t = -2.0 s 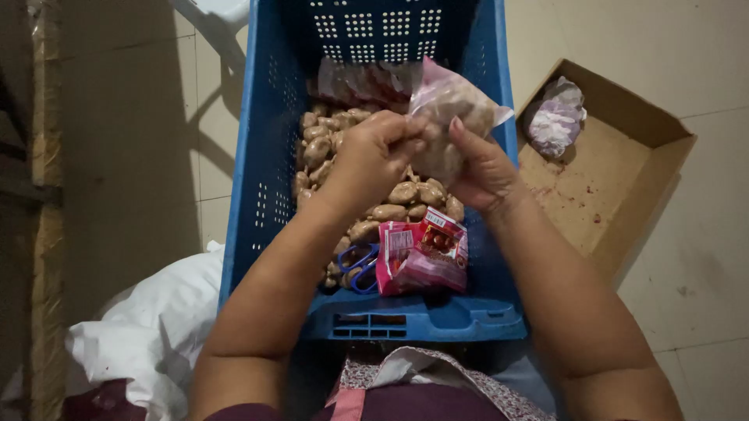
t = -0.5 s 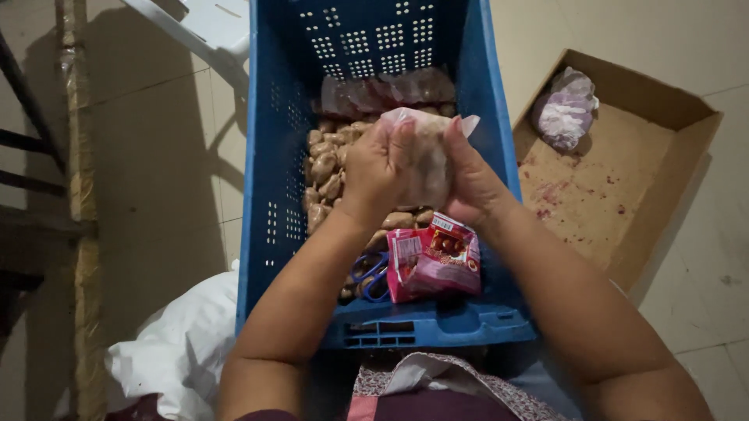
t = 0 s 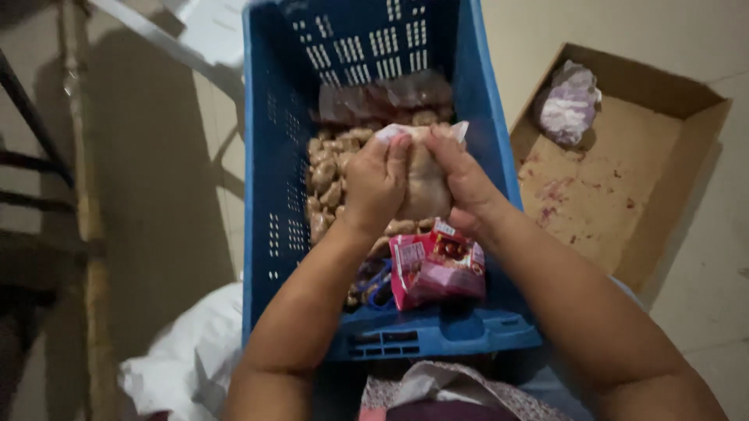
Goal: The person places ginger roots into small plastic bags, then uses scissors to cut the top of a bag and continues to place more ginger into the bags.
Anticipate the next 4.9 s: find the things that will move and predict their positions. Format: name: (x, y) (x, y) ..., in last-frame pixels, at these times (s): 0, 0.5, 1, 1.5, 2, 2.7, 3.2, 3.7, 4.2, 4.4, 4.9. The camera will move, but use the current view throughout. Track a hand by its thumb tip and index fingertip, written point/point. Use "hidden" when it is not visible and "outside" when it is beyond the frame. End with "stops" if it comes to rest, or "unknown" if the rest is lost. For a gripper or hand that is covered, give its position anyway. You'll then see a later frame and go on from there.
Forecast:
clear and pink plastic bag of ginger: (424, 170) (385, 170) (412, 147) (414, 148) (411, 152) (440, 124) (477, 113) (353, 119) (354, 109) (347, 103) (347, 103)
left hand: (414, 130)/(411, 139) (367, 131)/(378, 145) (369, 135)/(366, 124) (400, 164)/(388, 145) (404, 160)/(393, 155) (456, 105)/(416, 102) (483, 69)/(457, 84) (347, 85)/(346, 98) (403, 95)/(399, 93) (419, 146)/(422, 146) (440, 232)/(442, 229)
right hand: (428, 127)/(412, 134) (417, 127)/(381, 137) (429, 129)/(418, 127) (422, 134)/(421, 132) (421, 135)/(417, 134) (467, 97)/(441, 99) (490, 85)/(476, 84) (552, 77)/(544, 74) (535, 76)/(531, 72) (503, 79)/(500, 72) (448, 107)/(446, 102)

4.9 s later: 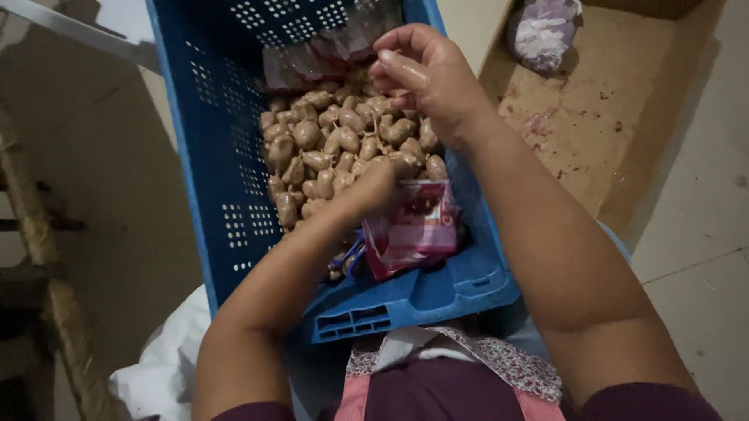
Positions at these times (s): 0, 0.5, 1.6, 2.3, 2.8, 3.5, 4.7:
pink printed plastic bag with clear back: (419, 220) (304, 89) (372, 86) (376, 106) (378, 101) (382, 131) (361, 113)
bunch of brown ginger pieces: hidden hidden (330, 147) (343, 151) (304, 123) (337, 115) (350, 138)
left hand: (413, 195)/(415, 192) (280, 104)/(267, 101) (343, 152)/(330, 146) (353, 156)/(346, 165) (306, 126)/(309, 141) (330, 130)/(337, 105) (364, 149)/(357, 140)
right hand: (384, 57)/(382, 50) (350, 94)/(374, 105) (409, 72)/(387, 29) (391, 64)/(386, 42) (394, 59)/(389, 41) (375, 78)/(369, 64) (361, 80)/(351, 90)

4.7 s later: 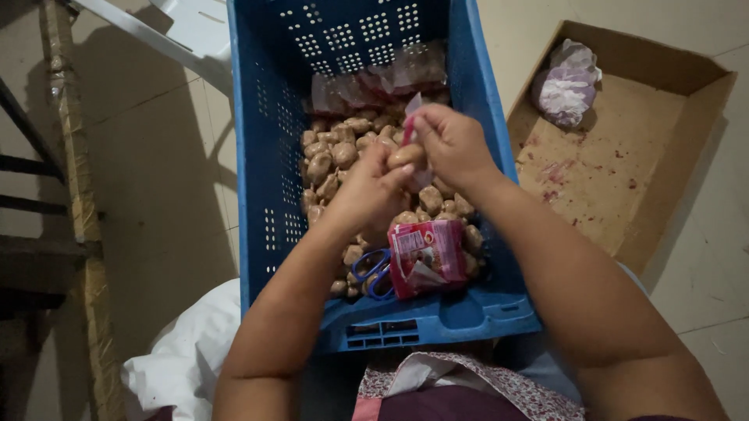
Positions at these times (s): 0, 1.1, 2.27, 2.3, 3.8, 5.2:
pink printed plastic bag with clear back: (417, 140) (426, 123) (392, 133) (392, 134) (408, 131) (416, 109)
bunch of brown ginger pieces: (401, 161) (400, 161) (394, 133) (394, 134) (414, 134) (418, 110)
left hand: (413, 173)/(407, 165) (412, 176)/(406, 143) (379, 161)/(381, 148) (379, 161)/(381, 148) (389, 167)/(397, 160) (408, 161)/(381, 133)
right hand: (416, 113)/(405, 120) (405, 137)/(400, 132) (378, 175)/(390, 145) (377, 172)/(389, 144) (421, 108)/(407, 129) (408, 125)/(418, 109)

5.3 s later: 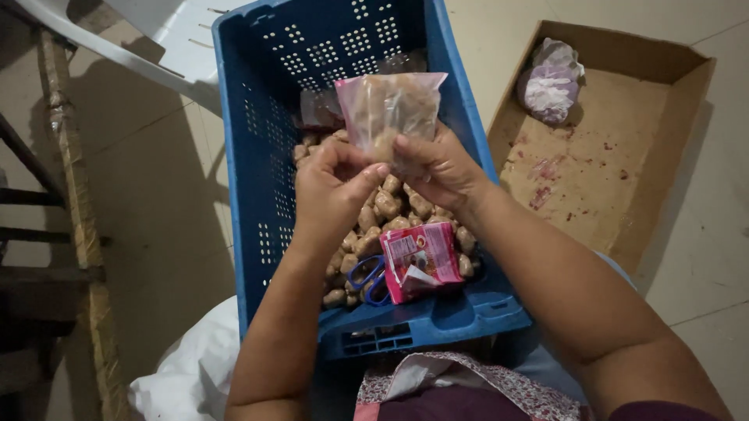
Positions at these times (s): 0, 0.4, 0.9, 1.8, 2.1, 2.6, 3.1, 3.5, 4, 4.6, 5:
pink printed plastic bag with clear back: (391, 117) (386, 124) (380, 149) (355, 194) (368, 155) (384, 155) (395, 159) (350, 129) (377, 148) (367, 161) (382, 166)
bunch of brown ginger pieces: (393, 118) (389, 124) (383, 151) (365, 193) (378, 160) (389, 163) (402, 165) (358, 138) (385, 149) (380, 161) (388, 168)
left hand: (384, 166)/(366, 157) (362, 167)/(327, 136) (349, 119)/(357, 136) (315, 126)/(319, 119) (364, 163)/(353, 152) (359, 149)/(349, 149) (363, 160)/(361, 166) (318, 144)/(315, 154) (335, 127)/(355, 132) (328, 142)/(325, 141) (363, 133)/(367, 148)
right hand: (388, 137)/(392, 119) (382, 142)/(389, 131) (410, 104)/(353, 122) (362, 200)/(354, 181) (373, 157)/(384, 137) (375, 133)/(387, 129) (427, 89)/(420, 121) (397, 131)/(375, 128) (388, 125)/(386, 119) (381, 130)/(378, 132) (392, 120)/(376, 135)

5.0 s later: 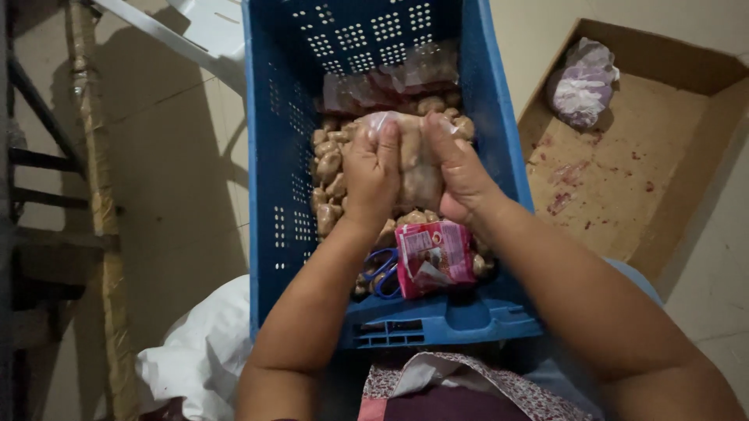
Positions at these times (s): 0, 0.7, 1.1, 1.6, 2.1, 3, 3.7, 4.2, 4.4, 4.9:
pink printed plastic bag with clear back: (410, 160) (312, 136) (346, 127) (315, 56) (336, 92) (329, 92) stops
bunch of brown ginger pieces: (413, 163) (308, 138) (348, 131) (319, 64) hidden hidden hidden hidden hidden hidden
left hand: (391, 123)/(393, 139) (279, 111)/(294, 111) (332, 100)/(333, 116) (291, 23)/(293, 46) (332, 83)/(323, 82) (433, 233)/(418, 222) (419, 230)/(410, 229) (405, 244)/(406, 228) (406, 232)/(409, 226) (430, 250)/(415, 231)
right hand: (423, 112)/(403, 126) (501, 46)/(498, 43) (517, 63)/(522, 61) (504, 75)/(511, 68) (489, 79)/(495, 72) (443, 99)/(445, 98) (437, 106)/(439, 106) stops

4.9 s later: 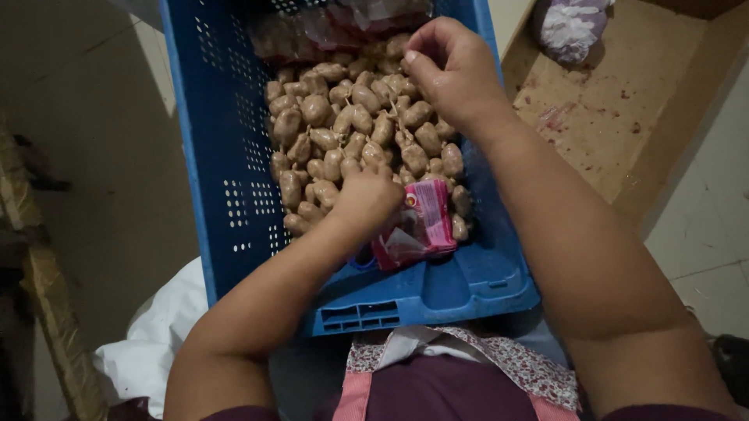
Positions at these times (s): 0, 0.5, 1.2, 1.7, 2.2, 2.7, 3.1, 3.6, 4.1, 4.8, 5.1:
pink printed plastic bag with clear back: (414, 220) (414, 220) (415, 219) (403, 209) (395, 202) (374, 193) (332, 99) (342, 117) (343, 132) (366, 95) (387, 80)
left hand: (410, 219)/(393, 200) (396, 201)/(389, 193) (380, 196)/(382, 183) (350, 202)/(351, 193) (366, 210)/(357, 208) (340, 174)/(327, 182) (267, 113)/(268, 103) (293, 135)/(297, 128) (291, 124)/(296, 113) (315, 98)/(300, 76) (395, 94)/(387, 92)
right hand: (408, 55)/(411, 55) (407, 57)/(409, 58) (407, 60)/(407, 60) (402, 66)/(403, 64) (403, 67)/(405, 65) (404, 69)/(408, 72) (396, 56)/(394, 64) (374, 117)/(360, 55) (383, 132)/(364, 94) (387, 100)/(390, 97) (398, 42)/(399, 87)

